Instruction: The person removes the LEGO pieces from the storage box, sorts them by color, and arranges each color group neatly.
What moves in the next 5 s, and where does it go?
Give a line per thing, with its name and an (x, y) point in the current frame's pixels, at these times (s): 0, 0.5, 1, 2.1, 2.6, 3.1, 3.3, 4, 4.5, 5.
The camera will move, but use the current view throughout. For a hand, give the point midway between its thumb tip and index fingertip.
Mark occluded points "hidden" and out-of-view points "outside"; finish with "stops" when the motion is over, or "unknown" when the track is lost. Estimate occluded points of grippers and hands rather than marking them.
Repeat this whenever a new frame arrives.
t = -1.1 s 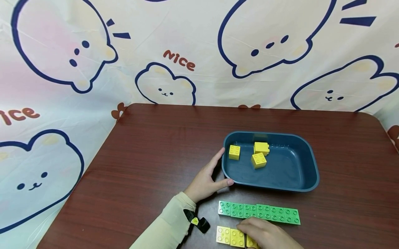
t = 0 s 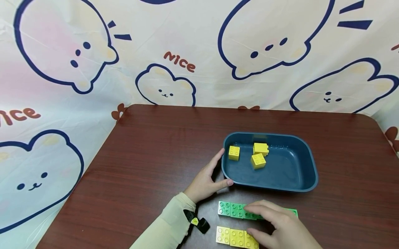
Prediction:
right hand: (239, 221) (248, 200) (259, 179) (266, 154) (266, 150) (264, 151) (263, 153) (260, 155) stops

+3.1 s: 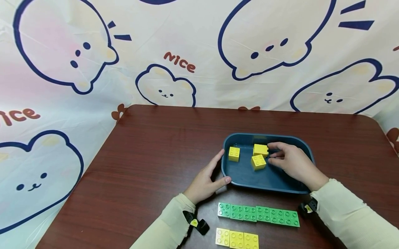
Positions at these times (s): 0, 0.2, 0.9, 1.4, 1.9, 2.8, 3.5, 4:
yellow LEGO brick: (261, 149) (260, 151) (259, 151) (259, 151) (259, 152) (259, 154) (262, 156) (264, 157)
right hand: (264, 152) (263, 154) (261, 156) (260, 155) (259, 155) (258, 157) (258, 159) (261, 157)

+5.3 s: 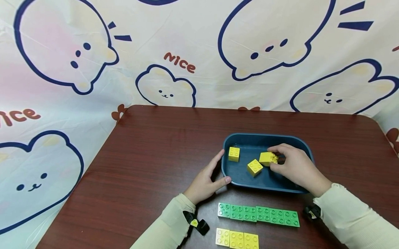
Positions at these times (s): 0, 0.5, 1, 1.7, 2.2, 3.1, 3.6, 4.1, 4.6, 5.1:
yellow LEGO brick: (268, 159) (271, 160) (277, 162) (278, 173) (276, 186) (273, 217) (272, 235) (269, 242) stops
right hand: (264, 157) (267, 158) (271, 160) (270, 171) (269, 187) (265, 218) (263, 236) (262, 243) (257, 246) (257, 246)

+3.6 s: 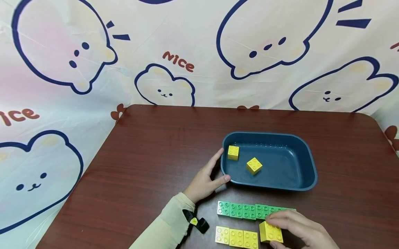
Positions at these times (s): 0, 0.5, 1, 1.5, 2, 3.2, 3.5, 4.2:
yellow LEGO brick: (271, 232) (268, 239) (266, 241) stops
right hand: (262, 234) (261, 241) (256, 244) (256, 244) (257, 243) (261, 227) (262, 219) (259, 194)

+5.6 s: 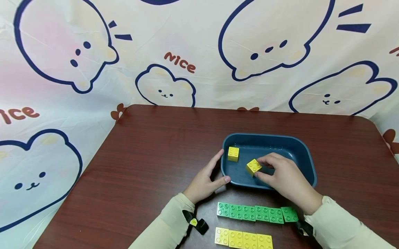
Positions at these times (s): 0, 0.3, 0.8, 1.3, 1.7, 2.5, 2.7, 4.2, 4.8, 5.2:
yellow LEGO brick: (254, 167) (254, 167) (257, 169) (259, 170) (263, 171) (269, 181) (271, 186) (276, 219) (285, 234) (283, 240)
right hand: (252, 168) (250, 169) (251, 172) (253, 169) (258, 169) (265, 180) (266, 186) (271, 220) (279, 233) (278, 240)

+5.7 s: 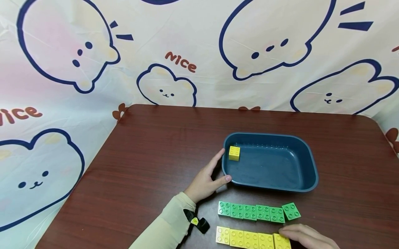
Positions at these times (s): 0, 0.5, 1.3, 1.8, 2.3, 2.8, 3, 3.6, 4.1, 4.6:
right hand: (276, 243) (274, 244) (274, 235) (273, 219) (268, 198) (254, 177) (248, 171) (237, 161) (233, 153) (234, 149)

